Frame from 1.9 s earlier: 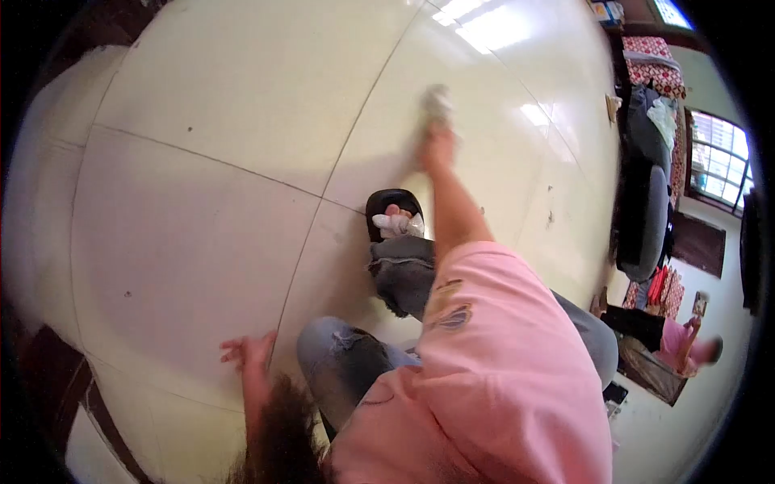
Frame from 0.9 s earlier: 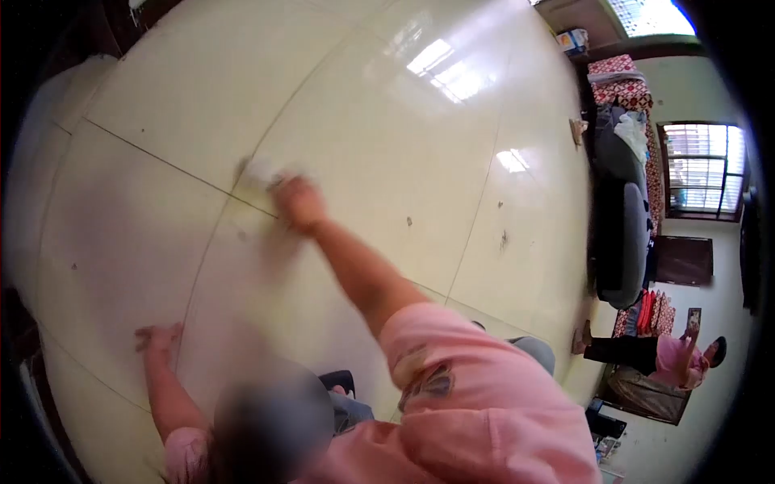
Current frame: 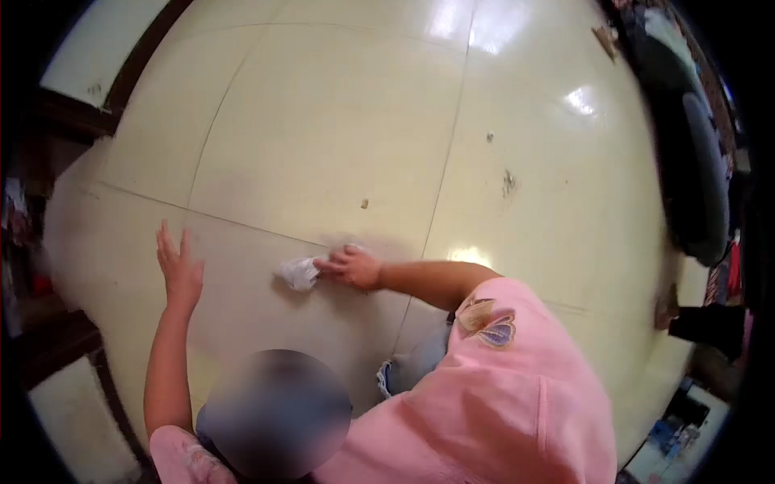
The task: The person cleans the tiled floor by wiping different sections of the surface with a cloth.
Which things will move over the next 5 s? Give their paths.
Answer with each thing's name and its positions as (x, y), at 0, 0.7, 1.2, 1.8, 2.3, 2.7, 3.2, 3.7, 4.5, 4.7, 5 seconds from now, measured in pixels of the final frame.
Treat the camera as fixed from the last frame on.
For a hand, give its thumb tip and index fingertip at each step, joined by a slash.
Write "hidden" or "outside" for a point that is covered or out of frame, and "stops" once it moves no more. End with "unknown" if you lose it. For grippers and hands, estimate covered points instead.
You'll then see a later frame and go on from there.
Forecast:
white cleaning cloth: (309, 271) (445, 282) (470, 160) (506, 96) (492, 272) (526, 158) (546, 241) (537, 169) (536, 176) (531, 169) (521, 117)
left hand: (200, 262)/(187, 229) (373, 196)/(335, 168) (378, 189)/(323, 172) (377, 190)/(323, 171) (375, 189)/(322, 170) (374, 192)/(320, 173) (377, 191)/(323, 169) (401, 181)/(383, 149) (371, 74)/(371, 50) (403, 38)/(388, 14) (416, 30)/(385, 8)
right hand: (343, 273)/(322, 267) (467, 292)/(455, 286) (488, 176)/(479, 168) (522, 121)/(512, 107) (490, 280)/(504, 278) (522, 150)/(538, 153) (538, 254)/(548, 249) (521, 179)/(531, 177) (521, 189)/(529, 181) (519, 179)/(530, 172) (506, 121)/(520, 118)

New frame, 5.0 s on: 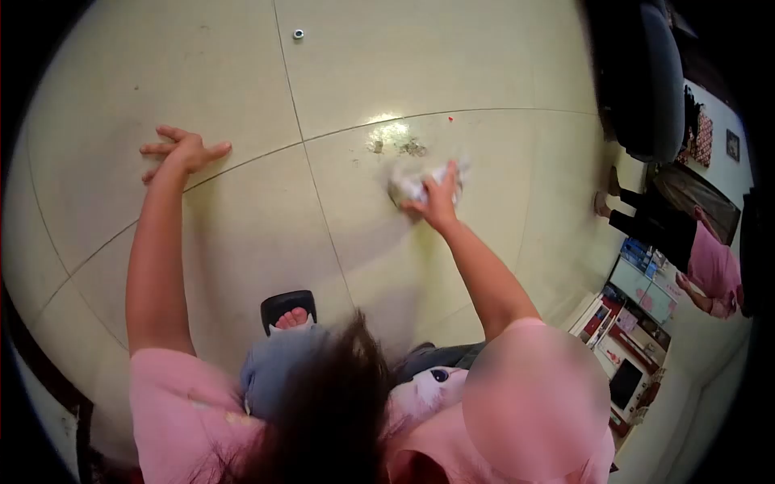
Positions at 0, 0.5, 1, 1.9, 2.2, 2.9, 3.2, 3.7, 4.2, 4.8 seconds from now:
white cleaning cloth: (423, 185) outside (339, 167) (269, 35) (365, 68) (489, 107) (512, 192) (543, 57) (541, 280) (566, 189)
left hand: (227, 144)/(157, 134) (223, 148)/(156, 138) (224, 146)/(155, 130) (174, 167)/(134, 160) (175, 164)/(145, 147) (176, 162)/(155, 144) (175, 161)/(155, 142) (171, 164)/(153, 144) (209, 170)/(205, 131) (534, 225)/(540, 214)
right hand: (405, 204)/(422, 185) (373, 19)/(386, 13) (322, 194)/(334, 181) (272, 52)/(262, 36) (352, 106)/(345, 90) (484, 124)/(503, 117) (511, 180)/(508, 182) (567, 64)/(567, 63) (556, 285)/(552, 283) (558, 194)/(560, 190)

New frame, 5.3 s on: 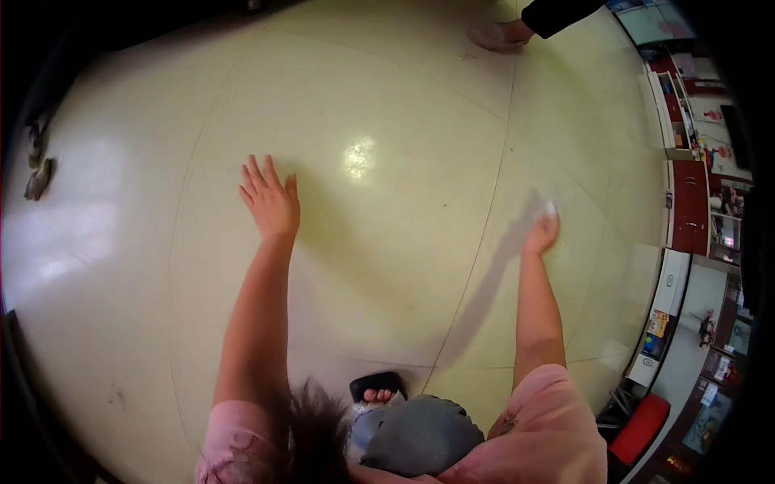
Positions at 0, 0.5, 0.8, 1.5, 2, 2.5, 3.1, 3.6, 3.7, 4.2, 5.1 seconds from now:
white cleaning cloth: (549, 211) (530, 125) (392, 36) (544, 143) (328, 41) (336, 21) (384, 54) (157, 272) (144, 290) (271, 136) (261, 60)
left hand: (292, 179)/(268, 161) (295, 147)/(260, 134) unknown
right hand: (541, 220)/(549, 211) (519, 124)/(529, 115) (396, 50)/(385, 39) (536, 135)/(545, 130) (363, 37)/(348, 30) (358, 33)/(346, 27) (381, 75)/(376, 61) (170, 275)/(158, 271) (159, 271)/(147, 269) (278, 164)/(273, 153) (262, 85)/(262, 74)

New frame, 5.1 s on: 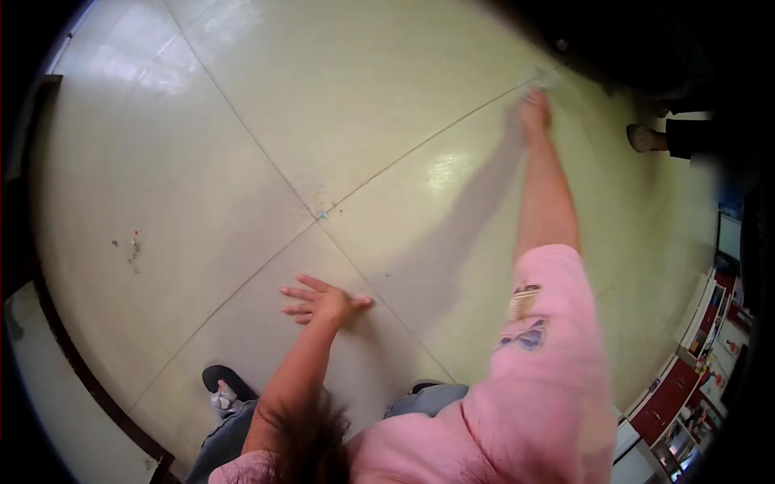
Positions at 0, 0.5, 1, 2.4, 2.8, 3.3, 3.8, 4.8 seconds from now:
white cleaning cloth: (538, 85) (278, 159) (436, 130) (236, 207) (113, 236) (156, 177) (165, 313) (62, 188)
left hand: (369, 301)/(295, 278) (369, 300)/(295, 278) (368, 299)/(296, 276) (137, 314)/(123, 313) (122, 298)/(113, 303) (123, 300)/(113, 304) stops
right hand: (524, 103)/(527, 93) (317, 155)/(305, 142) (433, 152)/(432, 142) (243, 241)/(237, 216) (119, 252)/(116, 225) (162, 199)/(158, 179) (168, 311)/(164, 313) (72, 189)/(66, 190)

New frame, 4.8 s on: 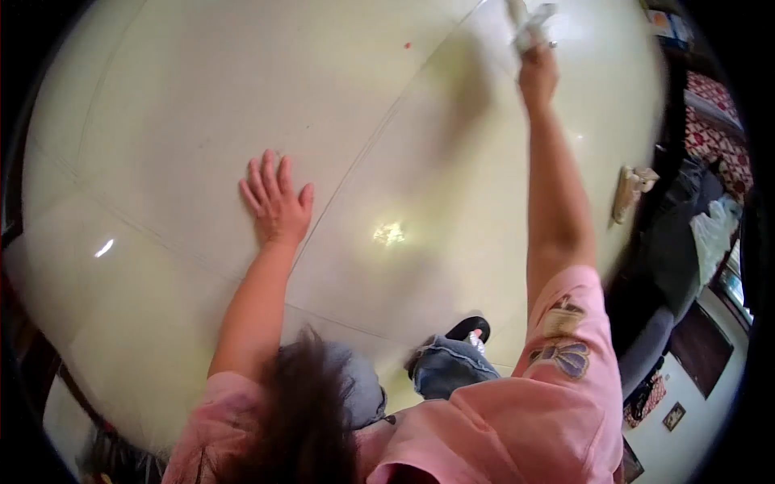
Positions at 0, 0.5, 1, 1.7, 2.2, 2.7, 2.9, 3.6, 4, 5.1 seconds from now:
white cleaning cloth: (532, 28) (348, 148) (243, 329) (265, 118) (233, 86) (174, 230) (145, 332) (70, 223) outside (185, 52)
left hand: (308, 185)/(285, 156) (301, 186)/(281, 157) (130, 306)/(145, 303) (219, 327)/(190, 327) (237, 321)/(184, 322) (228, 322)/(182, 322) (237, 319)/(189, 314) (243, 316)/(187, 322) (245, 318)/(188, 322) (177, 328)/(165, 338)
right hand: (523, 57)/(523, 36) (372, 184)/(359, 166) (270, 343)/(251, 335) (288, 164)/(268, 153) (252, 120)/(248, 100) (201, 258)/(183, 248) (170, 339)/(160, 346) (80, 228)/(74, 226) (233, 13)/outside (196, 77)/(182, 72)

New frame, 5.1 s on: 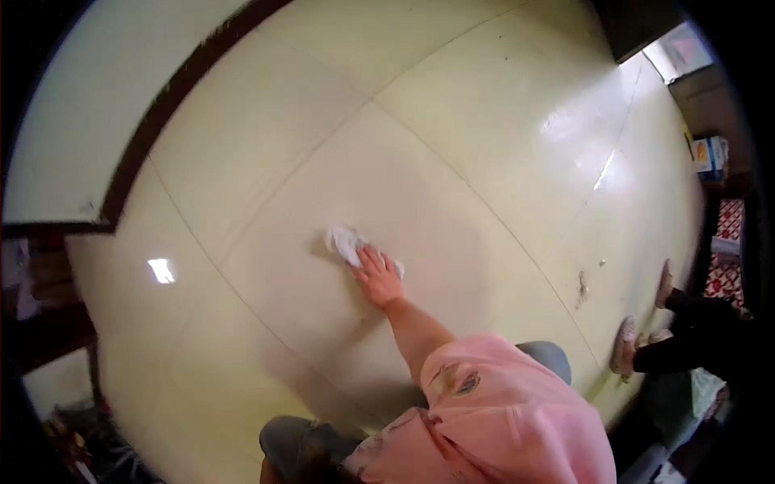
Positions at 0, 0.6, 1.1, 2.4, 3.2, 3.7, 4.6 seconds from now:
white cleaning cloth: (355, 249) (353, 244) (409, 136) (250, 153) (227, 88) (448, 59) (249, 44)
left hand: (294, 418)/(276, 418) (271, 306)/(277, 327) (230, 237)/(233, 258) (202, 122)/(189, 122) (208, 121)/(197, 120) (211, 118)/(200, 119) (294, 67)/(278, 58)
right hand: (363, 277)/(352, 266) (377, 267)/(369, 256) (406, 158)/(401, 142) (264, 164)/(250, 163) (238, 93)/(231, 92) (437, 75)/(442, 66) (256, 53)/(246, 53)

